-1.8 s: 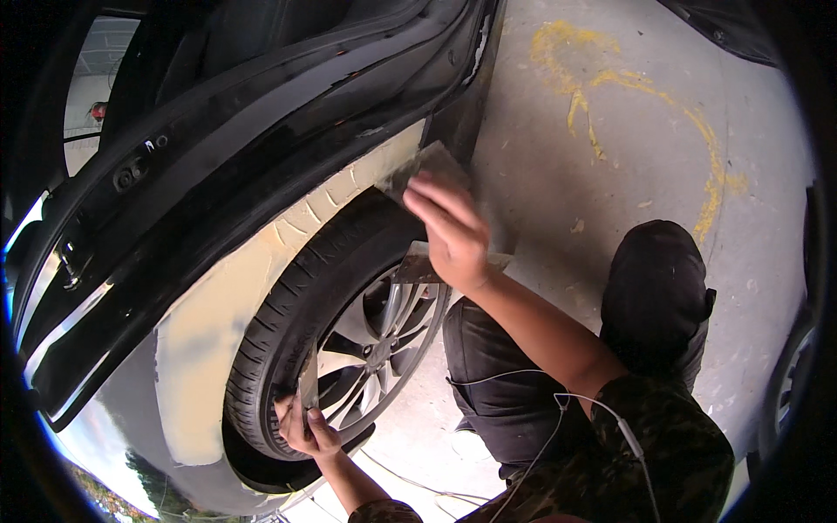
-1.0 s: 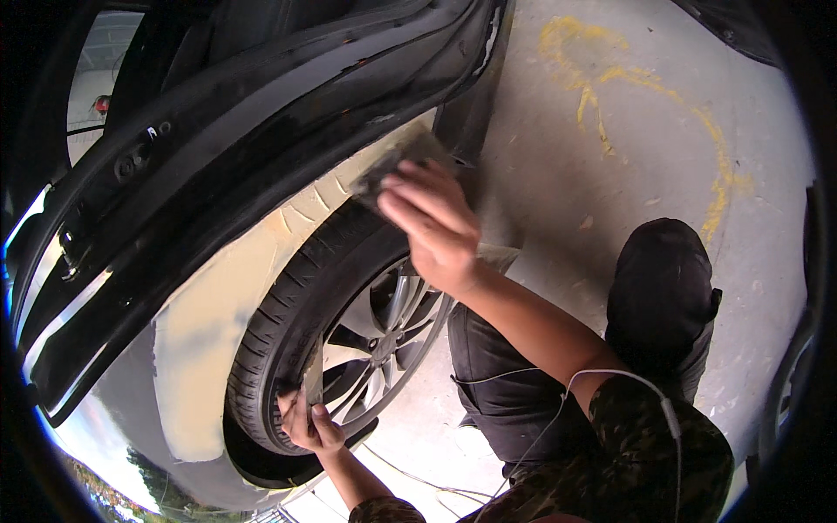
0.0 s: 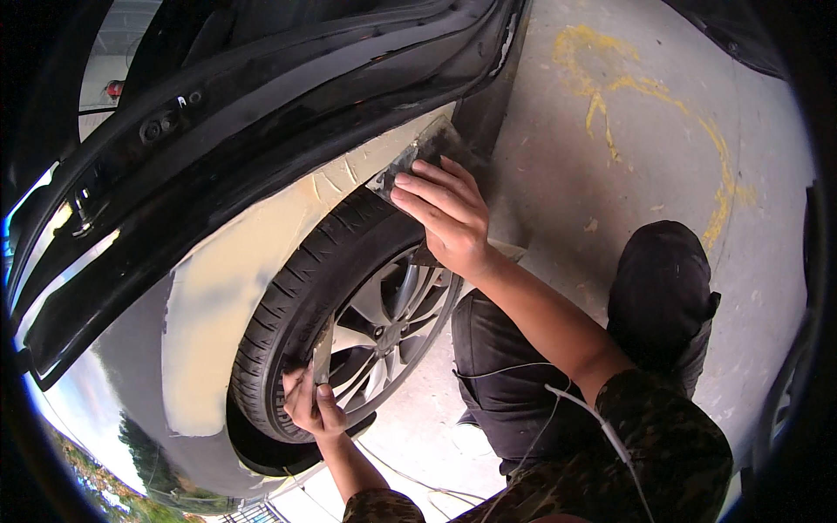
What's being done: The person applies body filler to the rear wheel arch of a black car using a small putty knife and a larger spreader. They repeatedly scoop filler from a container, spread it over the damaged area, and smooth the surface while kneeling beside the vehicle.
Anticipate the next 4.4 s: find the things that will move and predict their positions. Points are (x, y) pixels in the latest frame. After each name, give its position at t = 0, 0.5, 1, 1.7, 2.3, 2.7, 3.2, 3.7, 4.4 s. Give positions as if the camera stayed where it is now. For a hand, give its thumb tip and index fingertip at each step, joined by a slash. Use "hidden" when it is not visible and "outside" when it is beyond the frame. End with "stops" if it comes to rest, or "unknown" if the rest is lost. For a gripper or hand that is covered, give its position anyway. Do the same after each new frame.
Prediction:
small metal putty spreader: (418, 162) (411, 168) (381, 174) (389, 176) (384, 177) (391, 181) (379, 190) (372, 182) (409, 169)
right hand: (415, 204)/(397, 192) (401, 211)/(383, 201) (374, 228)/(357, 221) (384, 223)/(360, 212) (378, 231)/(349, 220) (392, 227)/(366, 214) (377, 243)/(351, 232) (370, 236)/(346, 226) (405, 211)/(381, 197)

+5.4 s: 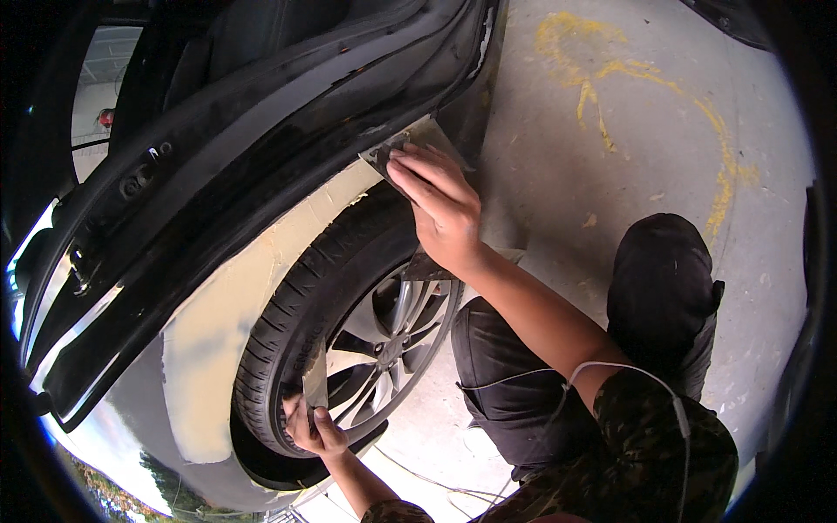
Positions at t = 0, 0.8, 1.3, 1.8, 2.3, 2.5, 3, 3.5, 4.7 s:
small metal putty spreader: (412, 150) (418, 148) (440, 146) (407, 195) (473, 198) (491, 217) (548, 245) (668, 96) (638, 162)
small metal spreader holding filler: (315, 379) (313, 384) (305, 379) (310, 376) (444, 294) (472, 271) (502, 242) (573, 84) (613, 154)
long metal spreader blade: (434, 267) (434, 267) (434, 267) (434, 267) (434, 267) (434, 267) (434, 267) (434, 267) (456, 257)
left hand: (318, 409)/(302, 391) (317, 410)/(303, 391) (308, 407)/(293, 389) (316, 406)/(305, 388) (421, 350)/(424, 332) (445, 319)/(452, 307) (476, 287)/(485, 280) (601, 112)/(588, 97) (474, 275)/(471, 280)
right hand: (415, 185)/(393, 166) (417, 181)/(397, 159) (438, 179)/(422, 153) (412, 229)/(389, 213) (512, 190)/(486, 170) (531, 229)/(491, 208) (561, 255)/(534, 232) (687, 85)/(670, 77) (624, 134)/(616, 125)

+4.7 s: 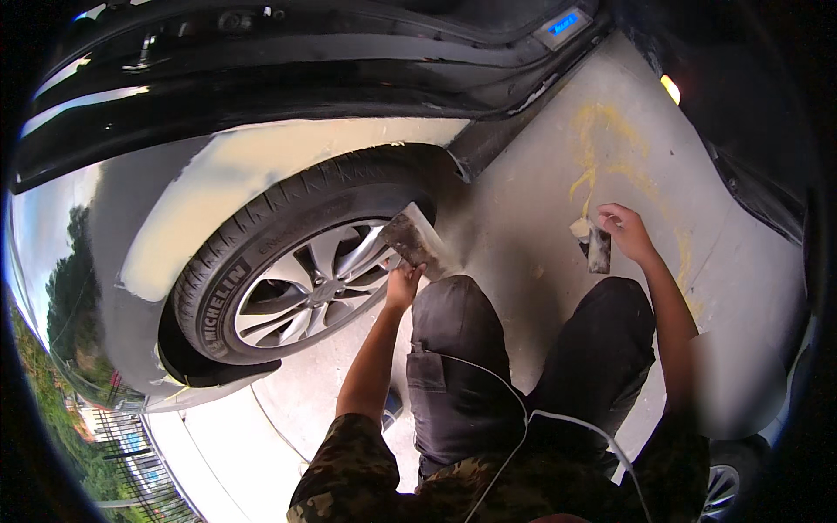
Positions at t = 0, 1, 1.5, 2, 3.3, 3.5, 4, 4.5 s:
long metal spreader blade: (418, 242) (447, 197) (398, 176) (391, 159) (382, 163) (384, 164) (389, 170) (404, 171)
left hand: (422, 268)/(416, 271) (438, 240)/(456, 213) (375, 234)/(403, 199) (353, 224)/(394, 189) (340, 222)/(369, 193) (336, 228)/(374, 198) (335, 236)/(378, 198) (346, 237)/(393, 200)
right hand: (602, 220)/(599, 211) (472, 207)/(461, 183) (424, 192)/(413, 163) (417, 180)/(407, 151) (405, 191)/(392, 158) (403, 195)/(390, 162) (414, 195)/(393, 161) (418, 188)/(407, 160)

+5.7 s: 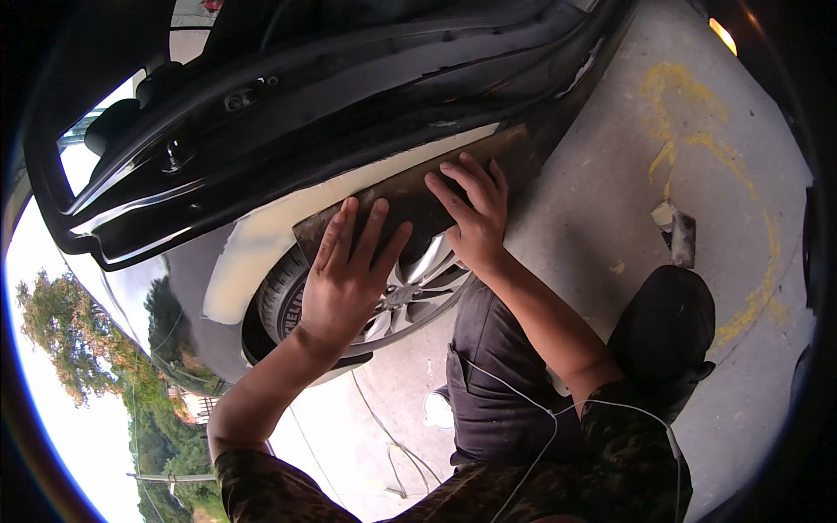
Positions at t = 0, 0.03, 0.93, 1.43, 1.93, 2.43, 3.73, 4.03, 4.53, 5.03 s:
small metal putty spreader: (683, 241) (683, 241) (683, 241) (683, 241) (683, 241) (683, 241) (676, 233) (707, 220) (560, 284) (520, 317)
long metal spreader blade: (416, 194) (416, 193) (415, 184) (417, 184) (416, 204) (436, 253) (360, 369) (375, 370) (381, 377) (368, 395)
left hand: (375, 260)/(402, 227) (376, 261)/(402, 227) (374, 246)/(408, 214) (376, 244)/(405, 214) (377, 266)/(404, 233) (403, 306)/(417, 273) (374, 377)/(365, 356) (392, 383)/(379, 361) (401, 396)/(398, 374) (378, 411)/(378, 392)
right hand: (459, 210)/(428, 179) (457, 210)/(428, 180) (467, 195)/(439, 163) (468, 198)/(436, 162) (462, 215)/(434, 185) (457, 256)/(434, 240) (675, 231)/(690, 228) (710, 216)/(713, 215) (538, 278)/(512, 249) (479, 321)/(484, 313)

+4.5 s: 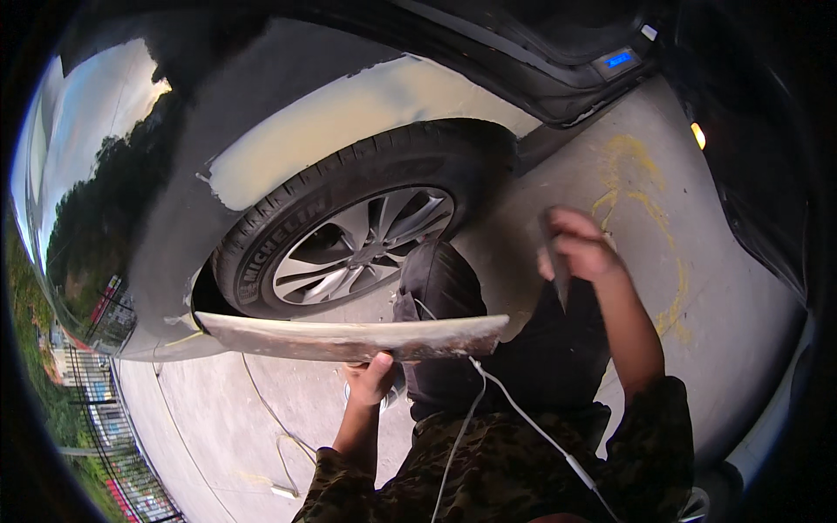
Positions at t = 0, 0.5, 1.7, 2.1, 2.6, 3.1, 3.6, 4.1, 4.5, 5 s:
small metal putty spreader: (555, 259) (486, 295) (495, 123) (464, 136) (598, 219) (545, 222) (491, 330) (521, 166) (489, 126) (409, 209)
long metal spreader blade: (356, 339) (335, 361) (284, 351) (290, 348) (306, 350) (274, 352) (290, 363) (264, 379) (265, 380) (255, 370)
left hand: (382, 362)/(379, 335) (348, 383)/(349, 358) (292, 363)/(274, 337) (298, 362)/(280, 335) (321, 372)/(301, 343) (299, 365)/(282, 336) (321, 385)/(304, 346) (278, 394)/(257, 361) (274, 391)/(253, 358) (258, 389)/(234, 357)
right hand: (556, 244)/(534, 217) (468, 286)/(465, 282) (461, 139)/(485, 113) (426, 166)/(447, 138) (569, 240)/(558, 227) (569, 236)/(549, 229) (520, 334)/(497, 330) (546, 175)/(537, 168) (514, 130)/(503, 121) (437, 225)/(419, 213)

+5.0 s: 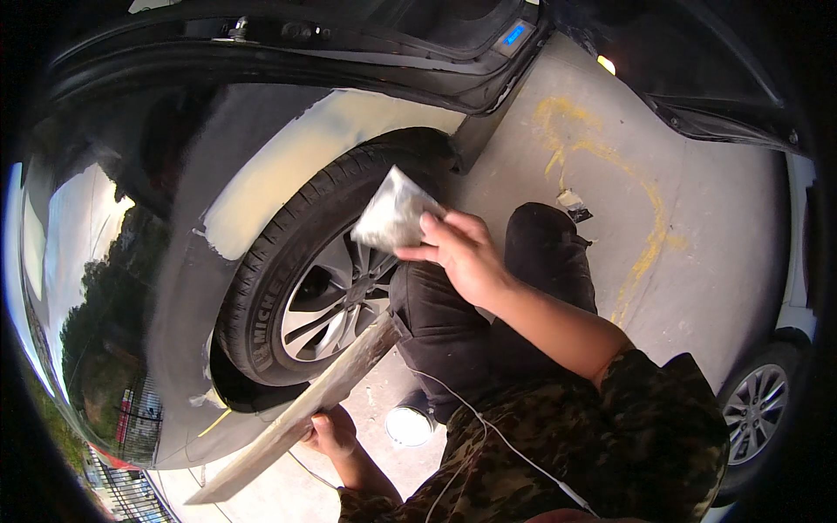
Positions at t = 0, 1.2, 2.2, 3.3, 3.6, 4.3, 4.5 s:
small metal putty spreader: (396, 214) (464, 144) (463, 297) (440, 115) (452, 120) (538, 139) (539, 171)
long metal spreader blade: (311, 408) (320, 406) (330, 397) (340, 389) (341, 385) (340, 385) (348, 378)
left hand: (320, 424)/(288, 402) (334, 426)/(300, 401) (347, 416)/(322, 388) (356, 407)/(322, 382) (355, 405)/(323, 380) (354, 408)/(324, 382) (361, 401)/(334, 373)
right hand: (421, 220)/(405, 217) (467, 152)/(466, 140) (484, 283)/(471, 290) (457, 133)/(444, 114) (465, 138)/(454, 118) (545, 134)/(541, 128) (538, 152)/(529, 146)

